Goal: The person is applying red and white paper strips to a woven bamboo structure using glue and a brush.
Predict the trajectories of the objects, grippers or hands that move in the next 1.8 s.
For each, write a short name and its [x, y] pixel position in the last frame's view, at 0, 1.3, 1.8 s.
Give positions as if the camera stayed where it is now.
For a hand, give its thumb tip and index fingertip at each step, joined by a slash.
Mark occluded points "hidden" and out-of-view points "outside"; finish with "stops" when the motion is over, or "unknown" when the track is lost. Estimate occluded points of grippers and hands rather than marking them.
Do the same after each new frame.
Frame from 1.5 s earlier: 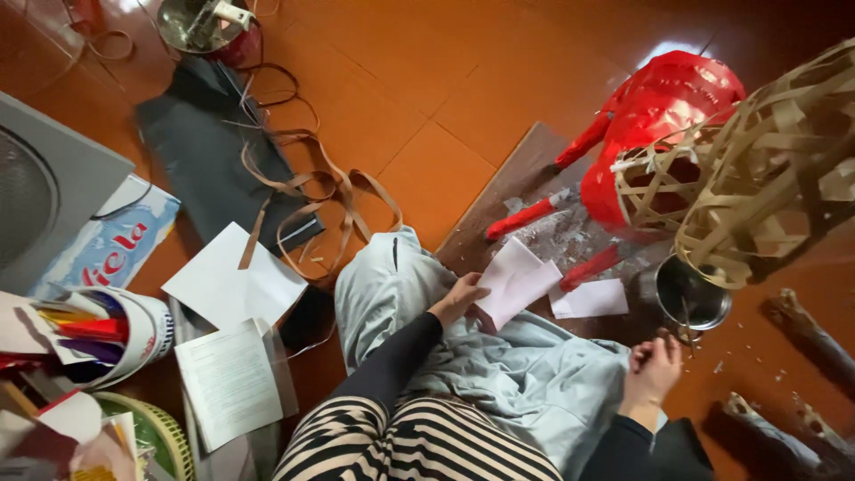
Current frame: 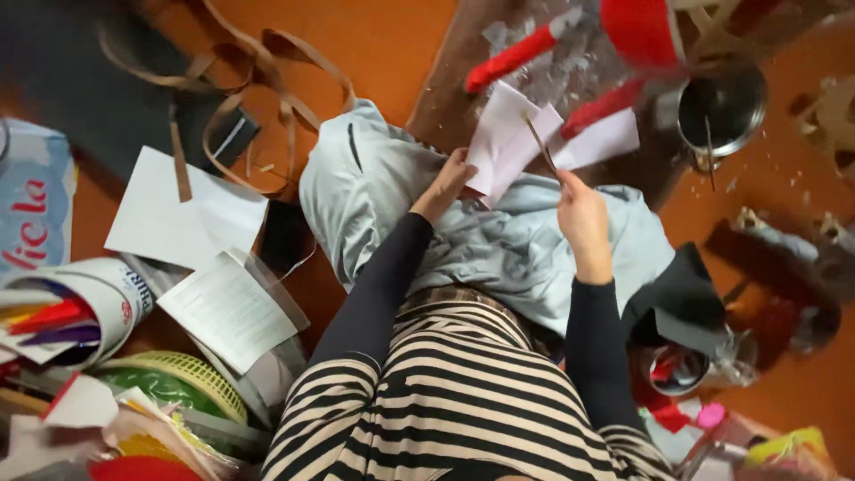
thin glue brush: [542, 147] [524, 218] [527, 134]
right hand: [566, 186]/[560, 171] [543, 252]/[533, 239] [523, 183]/[531, 157]

